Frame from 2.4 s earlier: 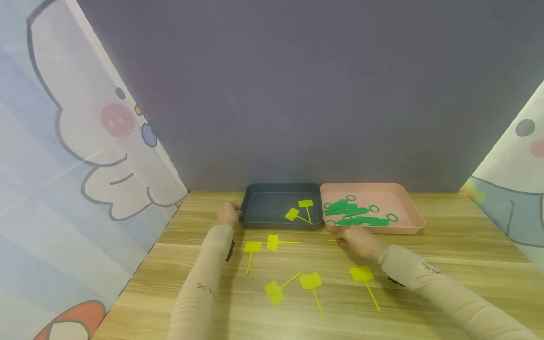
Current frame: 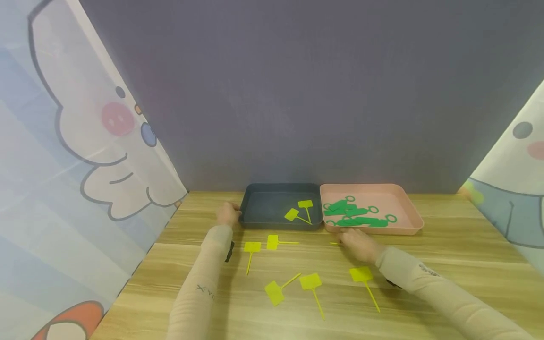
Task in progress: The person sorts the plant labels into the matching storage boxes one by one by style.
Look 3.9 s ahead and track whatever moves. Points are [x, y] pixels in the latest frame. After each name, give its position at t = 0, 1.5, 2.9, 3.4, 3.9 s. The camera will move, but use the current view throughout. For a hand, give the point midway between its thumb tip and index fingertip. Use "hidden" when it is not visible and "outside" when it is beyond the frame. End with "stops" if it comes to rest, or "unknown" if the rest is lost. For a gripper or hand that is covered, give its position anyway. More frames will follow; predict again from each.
yellow T-shaped plant label: [336, 244] [332, 235] [314, 215] [303, 213] hidden
right hand: [344, 249] [334, 235] [317, 218] [303, 217] [297, 213]

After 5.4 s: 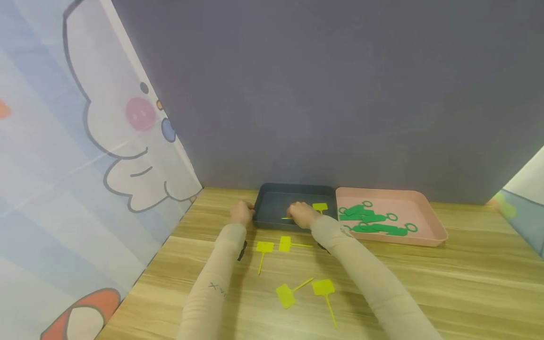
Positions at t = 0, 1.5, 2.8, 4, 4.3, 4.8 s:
yellow T-shaped plant label: [287, 218] [286, 224] [300, 220] stops
right hand: [291, 221] [287, 225] [304, 214] [369, 264] [378, 282] [384, 299]

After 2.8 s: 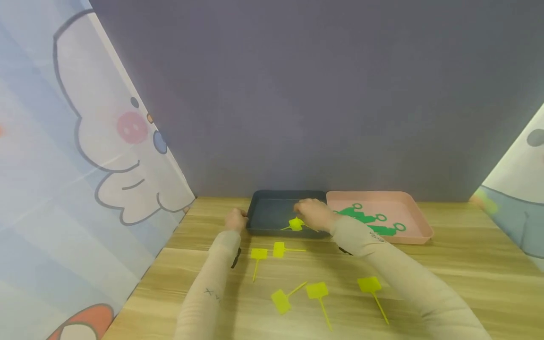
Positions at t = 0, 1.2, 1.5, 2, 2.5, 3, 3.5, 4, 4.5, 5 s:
right hand: [296, 218] [359, 264] [368, 281] [375, 297] [379, 313] [382, 317] [387, 315] [395, 320] [396, 315] [394, 314]

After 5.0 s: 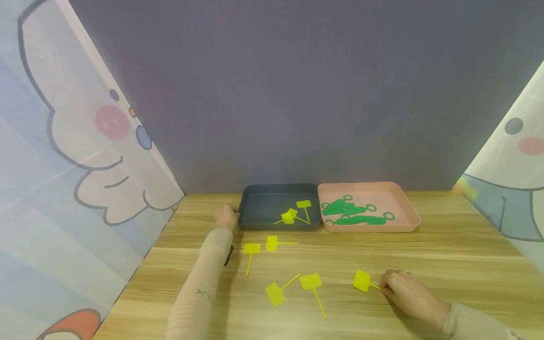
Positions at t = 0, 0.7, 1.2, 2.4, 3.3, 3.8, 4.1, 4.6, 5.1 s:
yellow T-shaped plant label: [369, 284] [354, 263] [338, 243] [293, 217] [274, 214] [271, 217] [272, 219] stops
right hand: [388, 301] [375, 276] [359, 254] [302, 225] [283, 219] [280, 222] stops

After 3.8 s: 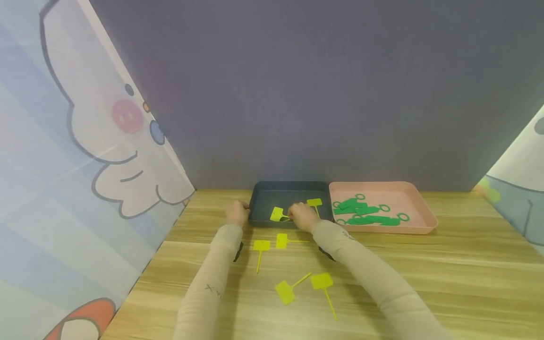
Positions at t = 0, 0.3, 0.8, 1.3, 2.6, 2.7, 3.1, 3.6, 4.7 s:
right hand: [291, 220] [290, 220] [291, 221] [291, 222] [292, 222] [292, 222] [293, 221] [296, 217] [329, 290]

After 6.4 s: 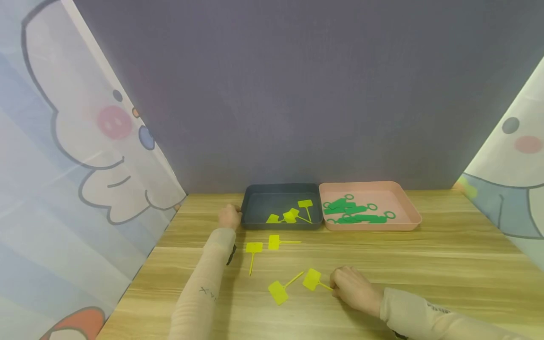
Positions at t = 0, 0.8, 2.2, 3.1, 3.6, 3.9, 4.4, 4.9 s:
yellow T-shaped plant label: [318, 282] [318, 284] [322, 280] [315, 243] [309, 232] [307, 223] [304, 216] [300, 212]
right hand: [335, 301] [336, 300] [339, 294] [330, 256] [324, 242] [320, 232] [321, 226] [317, 220]

